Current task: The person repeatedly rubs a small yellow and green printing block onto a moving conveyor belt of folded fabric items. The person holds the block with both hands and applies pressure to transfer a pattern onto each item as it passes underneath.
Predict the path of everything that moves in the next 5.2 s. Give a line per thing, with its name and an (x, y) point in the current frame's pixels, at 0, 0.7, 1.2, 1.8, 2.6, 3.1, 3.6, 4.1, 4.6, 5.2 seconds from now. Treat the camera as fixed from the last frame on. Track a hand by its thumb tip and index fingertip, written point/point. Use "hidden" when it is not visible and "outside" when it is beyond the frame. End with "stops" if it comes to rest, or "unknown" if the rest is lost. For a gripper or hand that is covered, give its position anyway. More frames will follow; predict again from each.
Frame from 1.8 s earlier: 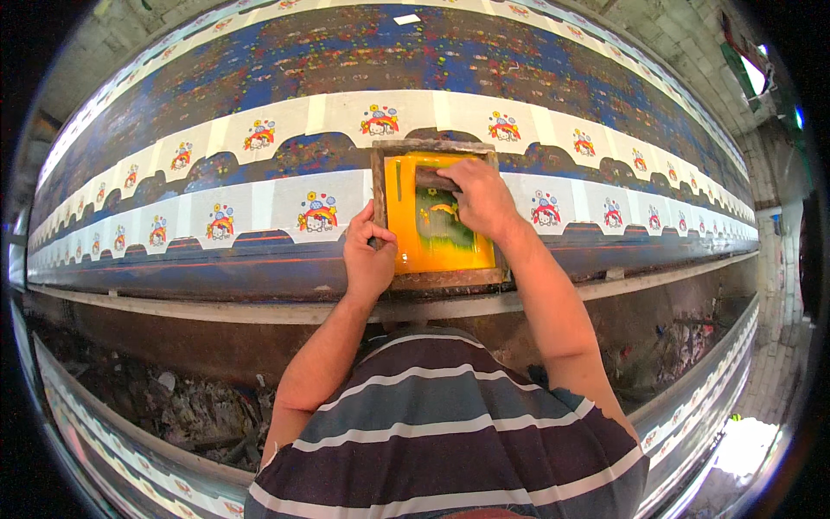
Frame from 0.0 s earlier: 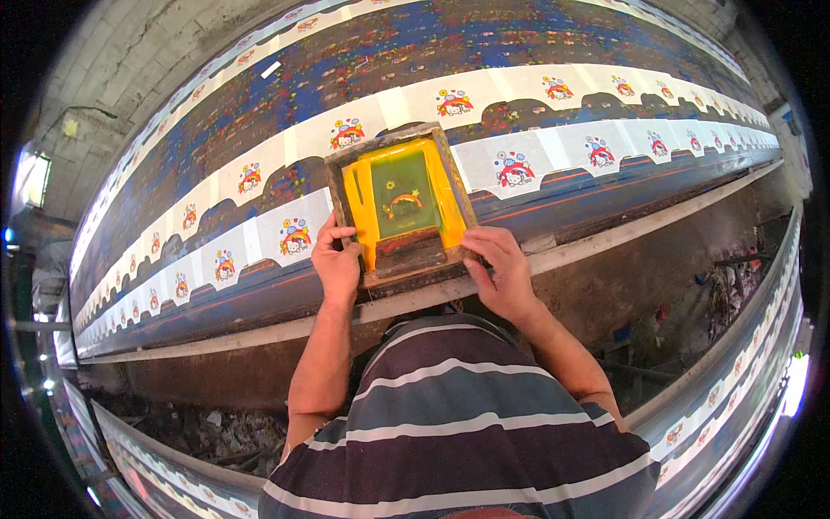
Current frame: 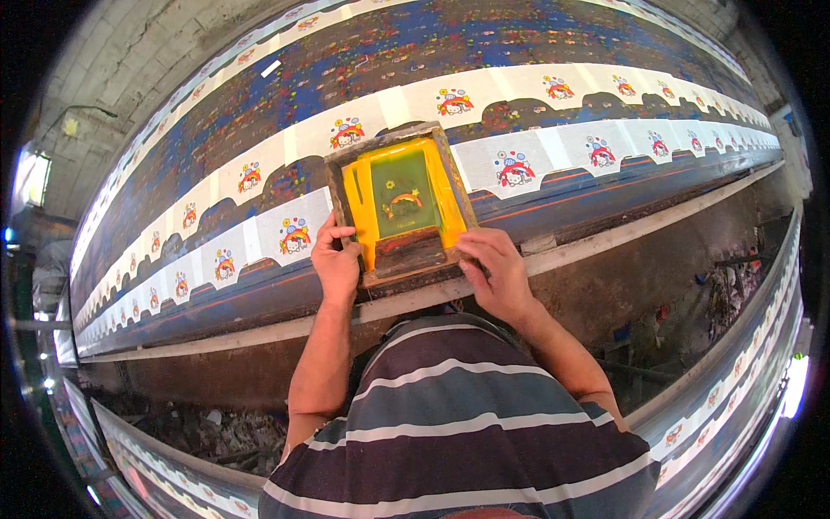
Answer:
wooden printing screen with yellow ink: (402, 208) (406, 204) (407, 204) (411, 199) (409, 205) (407, 202) (413, 197) (506, 173) (509, 172) (498, 176)
small wooden squeegee: (410, 247) (413, 246) (397, 188) (375, 192) (394, 173) (406, 240) (427, 236) (526, 210) stops
left hand: (357, 246)/(351, 231) (364, 244)/(357, 233) (360, 231)/(358, 222) (367, 233)/(358, 214) (362, 238)/(355, 219) (365, 238)/(356, 217) (371, 237)/(367, 218) (455, 214)/(455, 196) stops
right hand: (464, 265)/(461, 243) (440, 255)/(415, 233) (425, 196)/(400, 180) (405, 189)/(382, 188) (427, 177)/(398, 167) (441, 261)/(414, 241) (484, 240)/(483, 214) (570, 217)/(570, 194) (560, 235)/(558, 212) (547, 219)/(530, 198)

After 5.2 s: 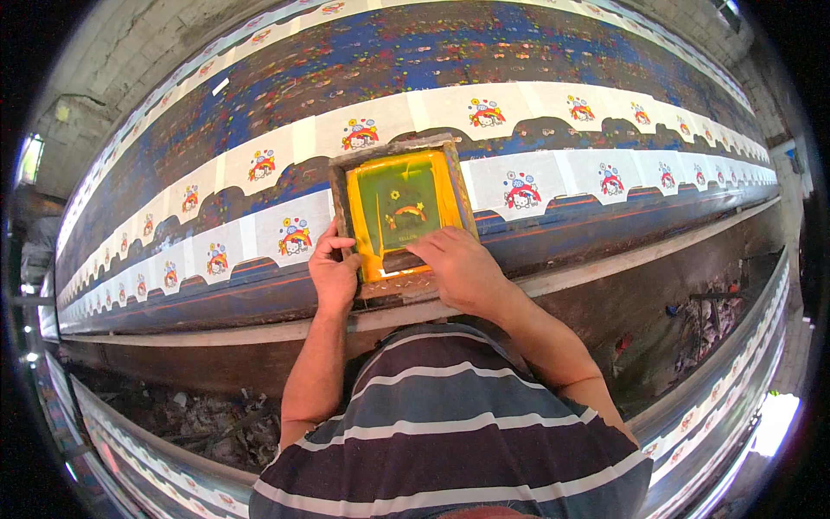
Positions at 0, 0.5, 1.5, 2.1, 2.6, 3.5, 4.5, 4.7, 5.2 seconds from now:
wooden printing screen with yellow ink: (403, 215) (408, 219) (412, 220) (408, 218) (480, 199) (503, 198) (515, 202) stops
small wooden squeegee: (411, 258) (418, 266) (404, 190) (408, 262) (494, 244) (531, 237) (515, 154) (519, 185) (532, 240)
left hand: (359, 257)/(352, 242) (362, 257)/(355, 250) (369, 257)/(367, 254) (363, 254)/(361, 249) (428, 236)/(427, 231) (457, 234)/(455, 226) (464, 225)/(466, 222) (466, 226)/(468, 223) (468, 232)/(470, 221)
right hand: (433, 272)/(414, 250) (437, 291)/(418, 269) (430, 199)/(403, 182) (432, 287)/(422, 262) (537, 252)/(543, 229) (538, 253)/(525, 232) (532, 163)/(513, 147) (538, 197)/(519, 182) (545, 264)/(536, 244)

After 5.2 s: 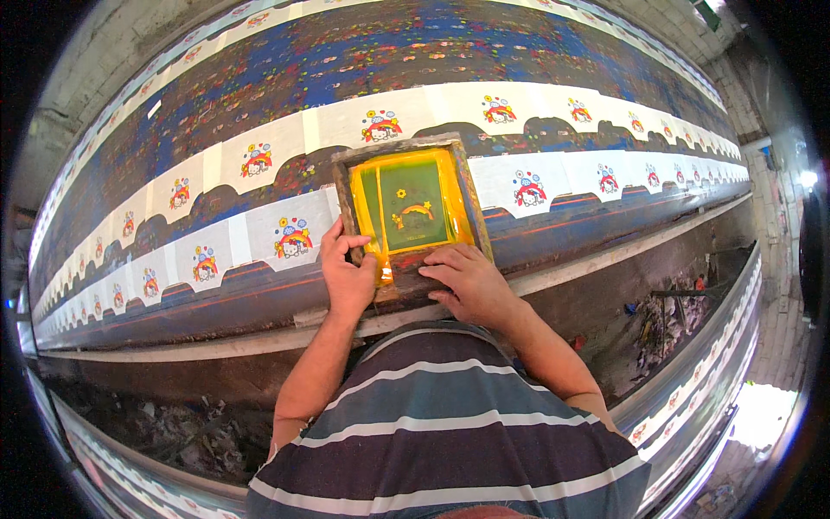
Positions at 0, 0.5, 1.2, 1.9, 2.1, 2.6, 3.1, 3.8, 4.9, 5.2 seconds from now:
wooden printing screen with yellow ink: (411, 218) (465, 203) (520, 195) (518, 195) (520, 192) (521, 194) (525, 191) (565, 186) (581, 183) (584, 186)
small wooden squeegee: (419, 265) (484, 248) (540, 236) (543, 237) (535, 211) (521, 161) (539, 234) (573, 224) (616, 216) (620, 218)
left hand: (364, 253)/(364, 242) (414, 238)/(415, 228) (466, 230)/(465, 217) (475, 220)/(476, 215) (479, 218)/(482, 214) (484, 216)/(488, 212) (486, 218)/(489, 210) (524, 215)/(527, 206) (556, 211)/(559, 204) (555, 213)/(558, 206)
right hand: (442, 287)/(428, 268) (523, 257)/(528, 237) (566, 253)/(572, 233) (564, 247)/(547, 230) (558, 223)/(541, 206) (546, 169)/(524, 154) (558, 253)/(543, 235) (607, 232)/(610, 216) (621, 227)/(615, 210) (627, 230)/(622, 214)

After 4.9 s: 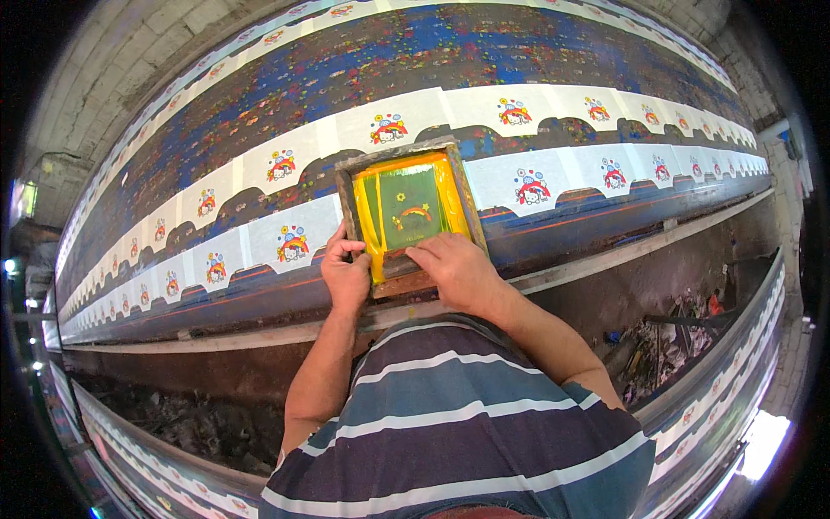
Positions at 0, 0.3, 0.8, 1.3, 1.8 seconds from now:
small wooden squeegee: (411, 262) (420, 264) (403, 169) (416, 244) (427, 259)
left hand: (366, 255)/(363, 248) (373, 255)/(370, 248) (381, 249)/(379, 247) (384, 251)/(384, 247) (373, 252)/(371, 243)
right hand: (434, 274)/(414, 253) (450, 277)/(426, 258) (432, 175)/(410, 162) (449, 250)/(422, 238) (476, 266)/(475, 244)

